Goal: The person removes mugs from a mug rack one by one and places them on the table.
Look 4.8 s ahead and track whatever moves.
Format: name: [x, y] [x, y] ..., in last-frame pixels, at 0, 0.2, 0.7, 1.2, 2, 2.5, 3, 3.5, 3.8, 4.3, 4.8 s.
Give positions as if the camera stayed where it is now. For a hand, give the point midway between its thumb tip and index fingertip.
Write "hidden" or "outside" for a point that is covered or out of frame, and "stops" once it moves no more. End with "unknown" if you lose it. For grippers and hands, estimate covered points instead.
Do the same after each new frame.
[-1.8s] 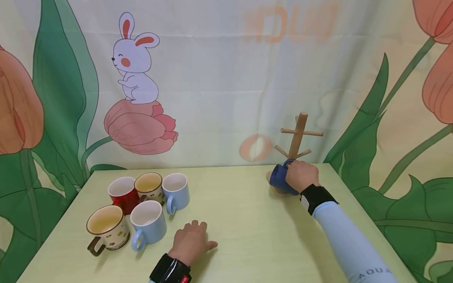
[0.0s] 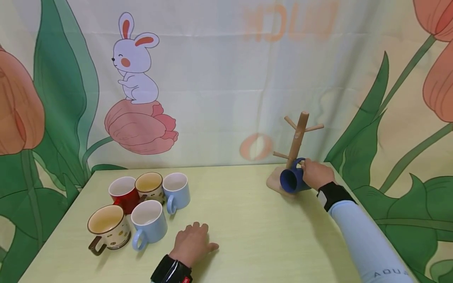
right hand: [291, 166] [292, 166] [293, 165] [291, 163] [292, 160] [294, 175] [285, 178] [282, 178] [281, 178] [280, 177] [286, 178]

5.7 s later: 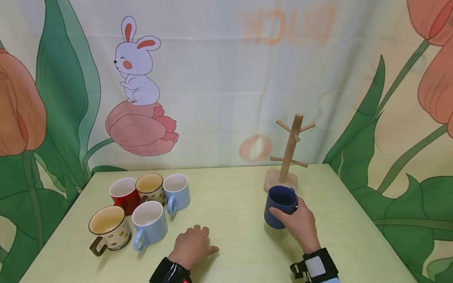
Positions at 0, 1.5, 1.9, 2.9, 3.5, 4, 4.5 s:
dark blue mug: [280, 207] [239, 254] [243, 254] [232, 228] [204, 212] [184, 212] [180, 216]
left hand: [209, 232] [227, 232] [222, 238] [216, 230] [196, 219] [181, 219] [178, 222]
right hand: [270, 194] [231, 234] [235, 230] [244, 205] [252, 209] stops

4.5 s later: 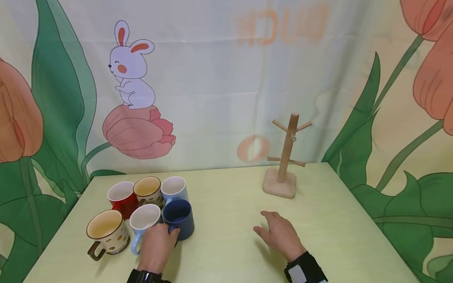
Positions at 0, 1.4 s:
left hand: [176, 224] [175, 192]
right hand: [250, 212] [254, 197]

